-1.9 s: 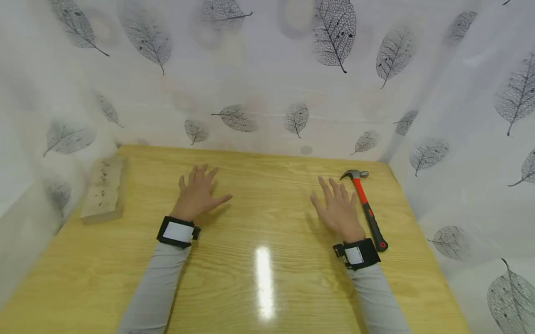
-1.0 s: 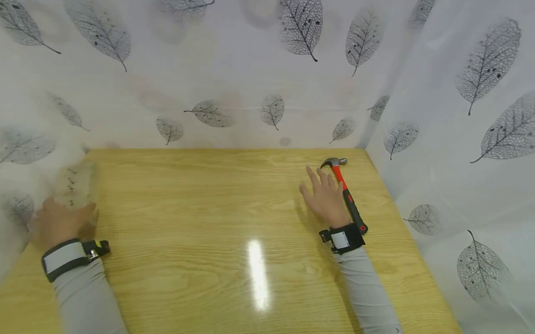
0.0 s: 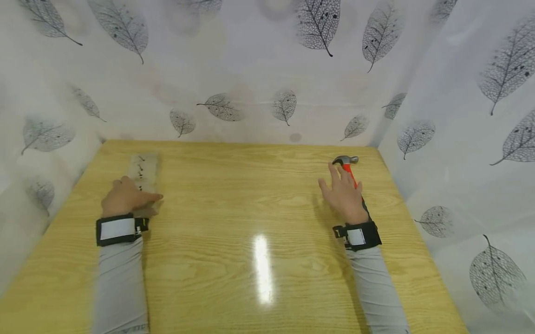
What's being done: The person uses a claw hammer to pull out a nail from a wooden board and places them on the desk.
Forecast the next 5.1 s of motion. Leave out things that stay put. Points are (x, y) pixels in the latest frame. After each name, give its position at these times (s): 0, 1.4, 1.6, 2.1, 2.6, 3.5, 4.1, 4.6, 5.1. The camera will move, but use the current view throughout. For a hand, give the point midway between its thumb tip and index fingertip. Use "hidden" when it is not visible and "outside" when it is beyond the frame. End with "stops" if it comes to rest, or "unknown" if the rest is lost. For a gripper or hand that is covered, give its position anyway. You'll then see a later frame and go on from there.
wooden board: (142, 184) (247, 193) (255, 193) stops
red and black claw hammer: (357, 187) (357, 187) (357, 187) (358, 189) (367, 186) (364, 184) (317, 185) (283, 208) (278, 215)
small dark nail: (141, 175) (244, 183) (252, 185) stops
small dark nail: (141, 168) (242, 175) (249, 177) stops
small dark nail: (142, 160) (242, 168) (245, 170) stops
left hand: (140, 191) (246, 204) (252, 206) (255, 205) (254, 201) (248, 200) (272, 188) (271, 213) (270, 226)
right hand: (325, 171) (327, 171) (330, 173) (362, 201) (372, 199) (370, 197) (328, 193) (298, 208) (294, 208)

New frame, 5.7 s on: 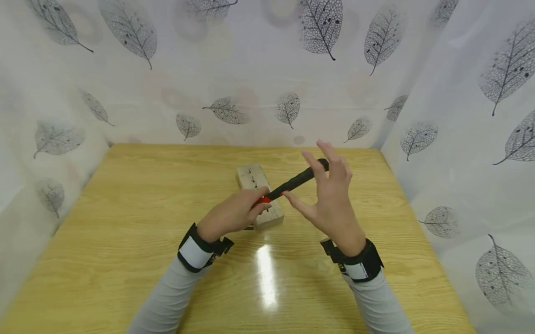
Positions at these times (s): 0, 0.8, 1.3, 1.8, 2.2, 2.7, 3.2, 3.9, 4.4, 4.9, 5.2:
red and black claw hammer: (280, 191) (285, 197) (299, 196) (305, 192) (285, 179) (268, 165) (259, 154) (250, 151) (258, 153) (273, 163) (278, 167)
left hand: (269, 208) (283, 209) (273, 185) (245, 183) stops
right hand: (294, 174) (310, 169) (329, 167) (330, 161) (292, 143) (260, 128) (244, 117) (232, 115) (246, 118) (274, 136) (285, 138)

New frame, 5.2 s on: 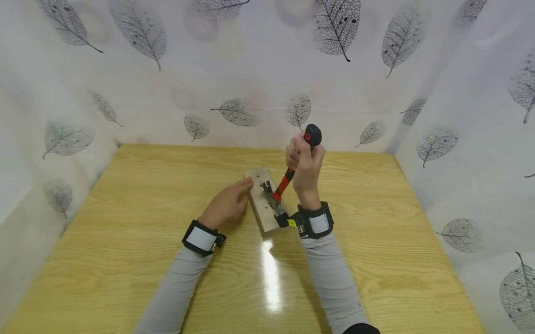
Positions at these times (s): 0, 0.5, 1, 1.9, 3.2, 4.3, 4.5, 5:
red and black claw hammer: (289, 174) (302, 184) (306, 185) (310, 188) (320, 188) (316, 187) stops
small dark nail: hidden (268, 191) (268, 190) (266, 190) (187, 187) (189, 190) stops
left hand: (249, 189) (250, 190) (257, 183) (267, 194) (188, 188) (187, 193) (187, 193) (233, 182)
right hand: (297, 144) (323, 161) (329, 163) (336, 165) (341, 165) (338, 161) stops

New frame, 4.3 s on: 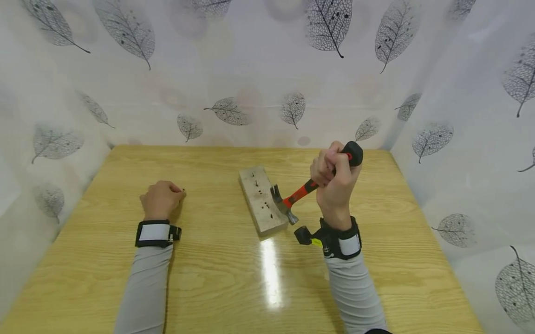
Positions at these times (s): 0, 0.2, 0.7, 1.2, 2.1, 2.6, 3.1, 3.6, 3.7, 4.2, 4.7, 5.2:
red and black claw hammer: (309, 186) (308, 186) (308, 185) (295, 180) (259, 156) (253, 152) (250, 150) (250, 148) (251, 148) (261, 152) (269, 159) (280, 164)
left hand: (182, 194) (182, 194) (227, 182) (245, 190) (246, 190) (245, 186) (244, 188) (244, 188) (244, 189) stops
right hand: (330, 159) (329, 159) (329, 159) (305, 157) (240, 124) (229, 119) (226, 118) (229, 113) (230, 113) (251, 115) (267, 132) (287, 137)

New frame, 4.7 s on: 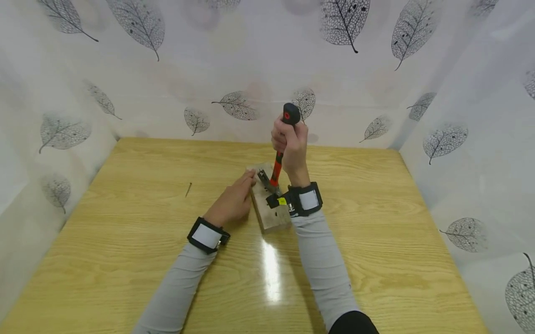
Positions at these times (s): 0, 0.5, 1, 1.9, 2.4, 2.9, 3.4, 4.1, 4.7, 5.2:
red and black claw hammer: (279, 156) (291, 162) (303, 164) (316, 168) (320, 171) (316, 170) (313, 171) (314, 173) (319, 173) (318, 172)
small dark nail: hidden (265, 177) (269, 175) (274, 171) (271, 175) (257, 167) (201, 174) (198, 188) stops
left hand: (251, 188) (252, 190) (253, 184) (265, 175) (275, 180) (255, 164) (202, 178) (193, 193) (194, 197) (225, 170)
right hand: (279, 128) (299, 134) (318, 139) (339, 148) (346, 150) (339, 148) (332, 146) stops

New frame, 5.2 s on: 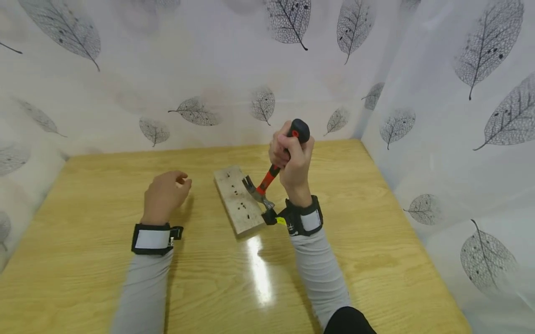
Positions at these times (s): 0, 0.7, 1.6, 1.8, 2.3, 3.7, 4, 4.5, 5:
red and black claw hammer: (275, 169) (258, 164) (235, 154) (230, 149) (219, 144) (231, 145) (234, 149) (253, 159) (263, 162)
left hand: (188, 179) (221, 183) stops
right hand: (282, 141) (267, 139) (226, 120) (215, 112) (195, 108) (227, 113) (232, 119) (262, 137) (282, 140)

